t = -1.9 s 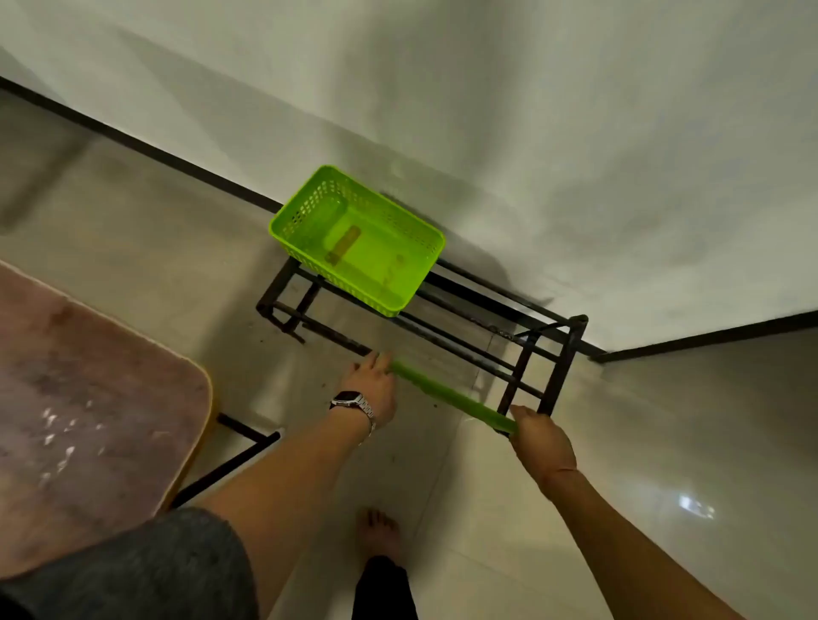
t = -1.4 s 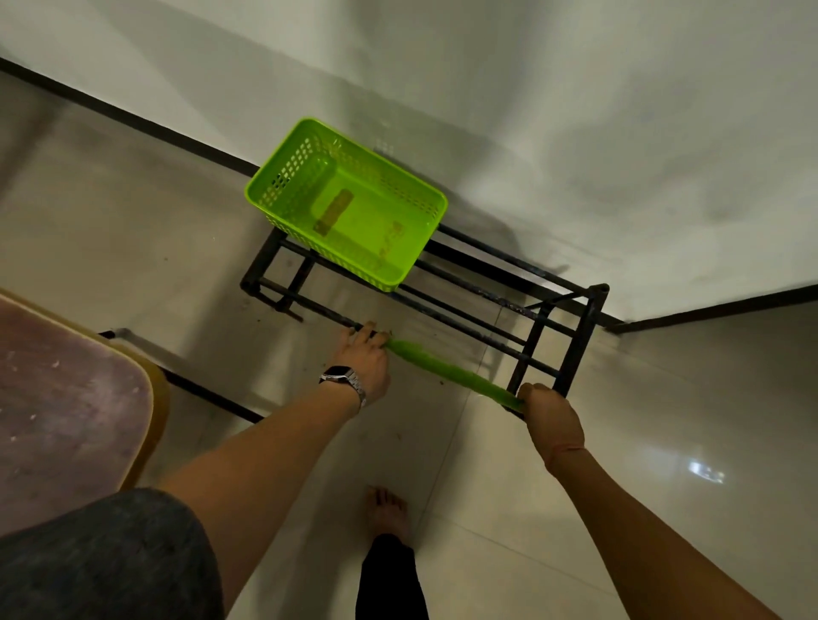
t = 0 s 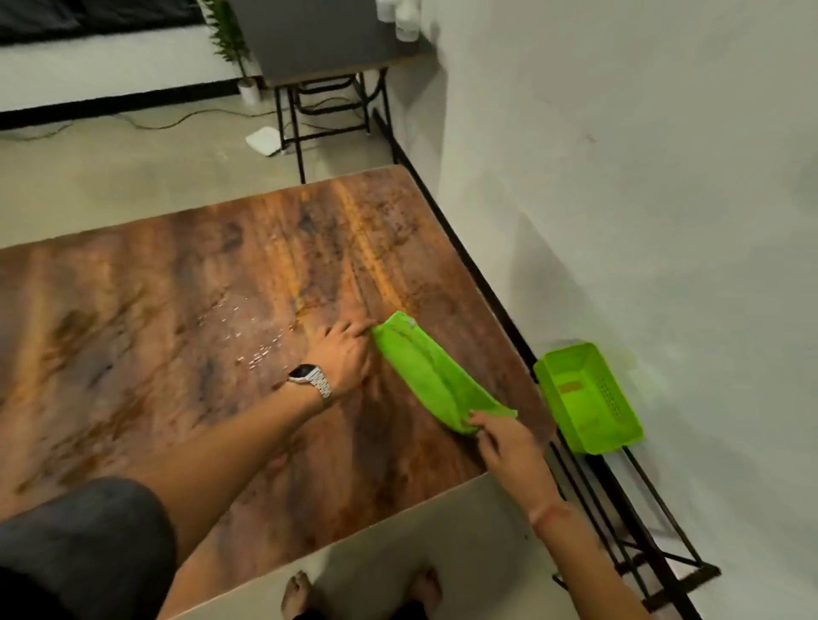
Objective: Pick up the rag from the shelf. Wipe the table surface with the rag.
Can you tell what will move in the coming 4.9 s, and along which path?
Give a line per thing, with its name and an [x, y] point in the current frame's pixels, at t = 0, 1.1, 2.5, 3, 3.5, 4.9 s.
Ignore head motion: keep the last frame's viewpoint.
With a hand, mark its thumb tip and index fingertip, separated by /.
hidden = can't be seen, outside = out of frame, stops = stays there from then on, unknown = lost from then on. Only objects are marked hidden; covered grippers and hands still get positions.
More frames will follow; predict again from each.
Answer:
green rag: [437, 376] [488, 369] [417, 424] [440, 324] [456, 399] [428, 247]
left hand: [373, 355]/[374, 339] [323, 352]/[320, 325] [318, 351]/[319, 325] [318, 351]/[318, 324] [318, 350]/[318, 324] [291, 291]/[279, 271]
right hand: [480, 435]/[468, 424] [459, 363]/[477, 337] [394, 441]/[412, 405] [416, 319]/[431, 295] [436, 399]/[452, 369] [417, 245]/[423, 224]

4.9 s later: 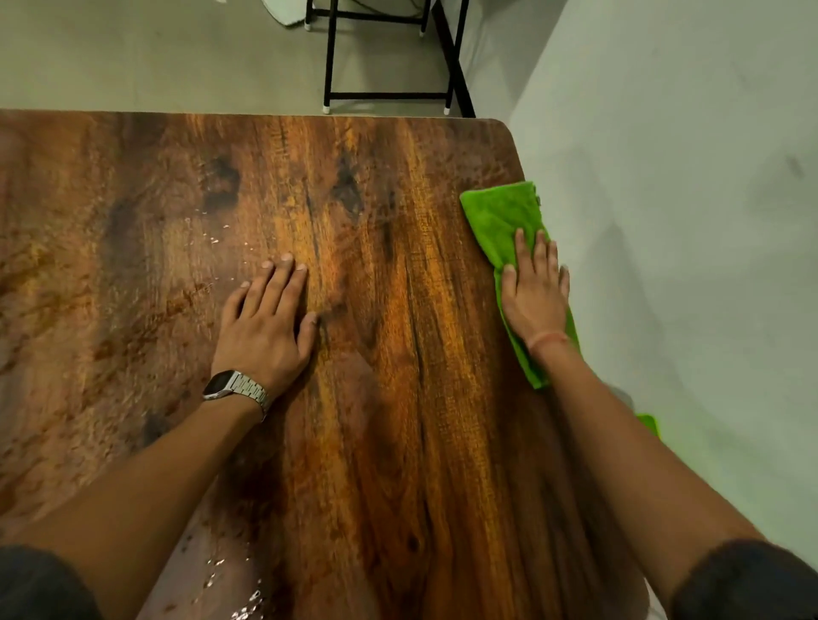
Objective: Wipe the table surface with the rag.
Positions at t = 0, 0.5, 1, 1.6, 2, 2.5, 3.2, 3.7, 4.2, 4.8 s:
green rag: [524, 275] [420, 271] [494, 178] [353, 174] [496, 181] [479, 179] [343, 315] [323, 526] outside outside
left hand: [311, 311]/[296, 268] [311, 311]/[296, 266] [310, 311]/[294, 265] [311, 311]/[296, 263] [310, 312]/[295, 265] [313, 311]/[297, 265] [296, 314]/[297, 277] [288, 493]/[279, 472] outside outside
right hand: [510, 269]/[525, 235] [389, 276]/[389, 232] [480, 166]/[492, 137] [321, 162]/[319, 127] [478, 164]/[490, 135] [450, 157]/[460, 126] [310, 340]/[309, 297] [292, 562]/[299, 503] outside outside/[308, 619]

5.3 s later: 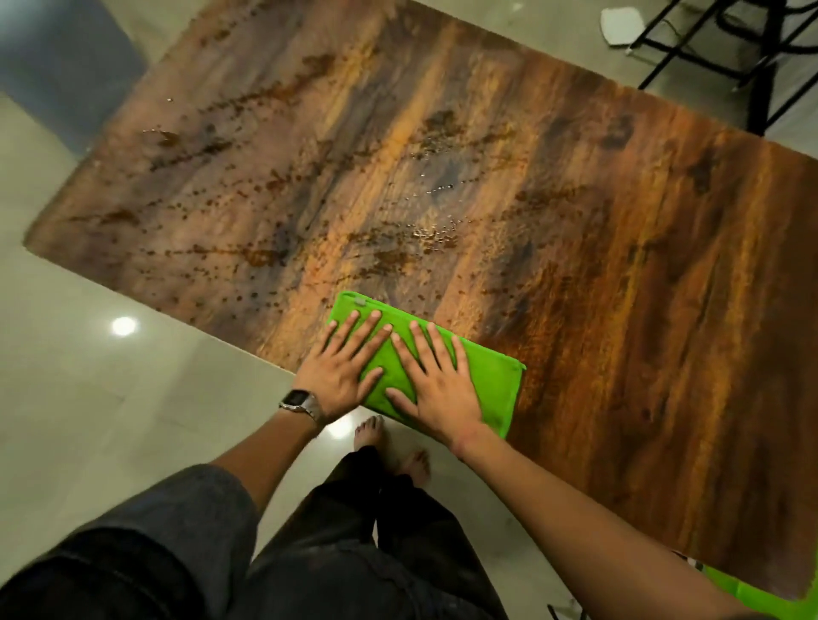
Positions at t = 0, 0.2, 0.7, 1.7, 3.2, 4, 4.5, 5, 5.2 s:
green rag: [424, 364] [388, 349] [512, 382] [384, 354] [134, 258] [325, 292] [171, 239] [137, 185] [174, 131]
left hand: [380, 368]/[381, 329] [345, 350]/[347, 312] [501, 378]/[496, 335] [362, 355]/[356, 312] [108, 254]/[108, 222] [297, 289]/[289, 250] [132, 241]/[120, 217] [39, 202]/[18, 197] [57, 194]/[69, 211]
right hand: [391, 388]/[403, 338] [360, 369]/[368, 320] [501, 394]/[514, 350] [365, 371]/[383, 327] [120, 279]/[132, 238] [310, 315]/[317, 283] [155, 263]/[151, 235] [76, 185]/[86, 176] [115, 118]/[137, 120]

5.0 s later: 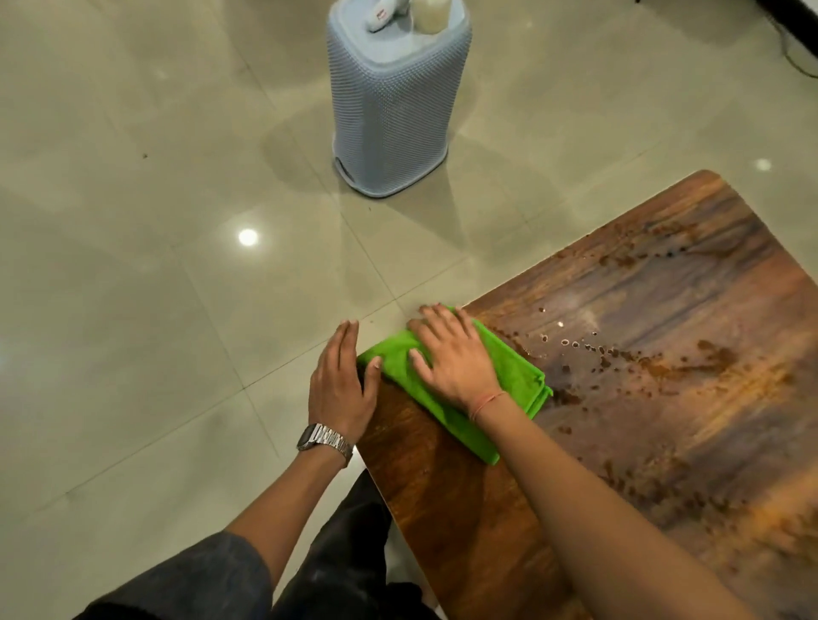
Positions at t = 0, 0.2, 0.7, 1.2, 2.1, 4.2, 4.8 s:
green rag: [463, 378] [527, 340] [480, 362] [566, 304] [582, 286] hidden hidden
left hand: [377, 358]/[357, 327] [393, 352]/[383, 354] [419, 333]/[407, 348] stops
right hand: [413, 350]/[416, 326] [483, 298]/[490, 293] [432, 324]/[437, 322] [523, 253]/[532, 272] [540, 246]/[551, 264] unknown

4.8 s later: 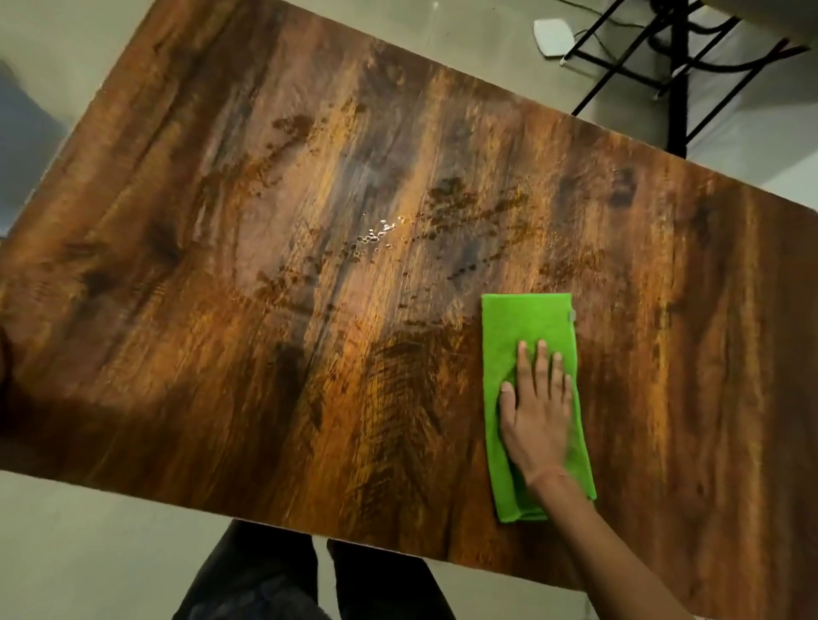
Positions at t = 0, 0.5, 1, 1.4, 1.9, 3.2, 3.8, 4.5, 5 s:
green rag: hidden [272, 303] [364, 165] [379, 298] [336, 132] [297, 67] hidden hidden hidden

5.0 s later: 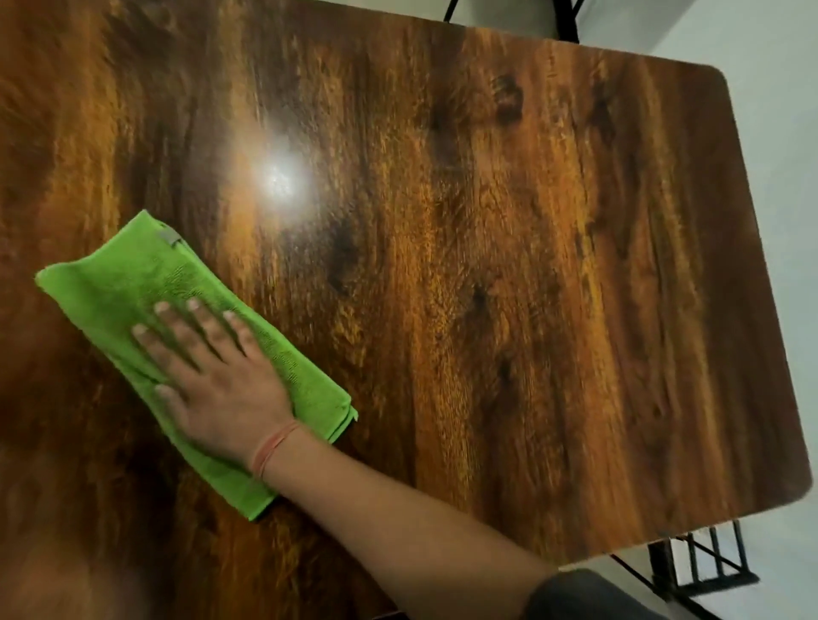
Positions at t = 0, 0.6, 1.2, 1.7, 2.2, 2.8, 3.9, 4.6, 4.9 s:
green rag: hidden hidden [393, 497] [616, 468] [560, 452] [214, 555] outside outside [11, 40]

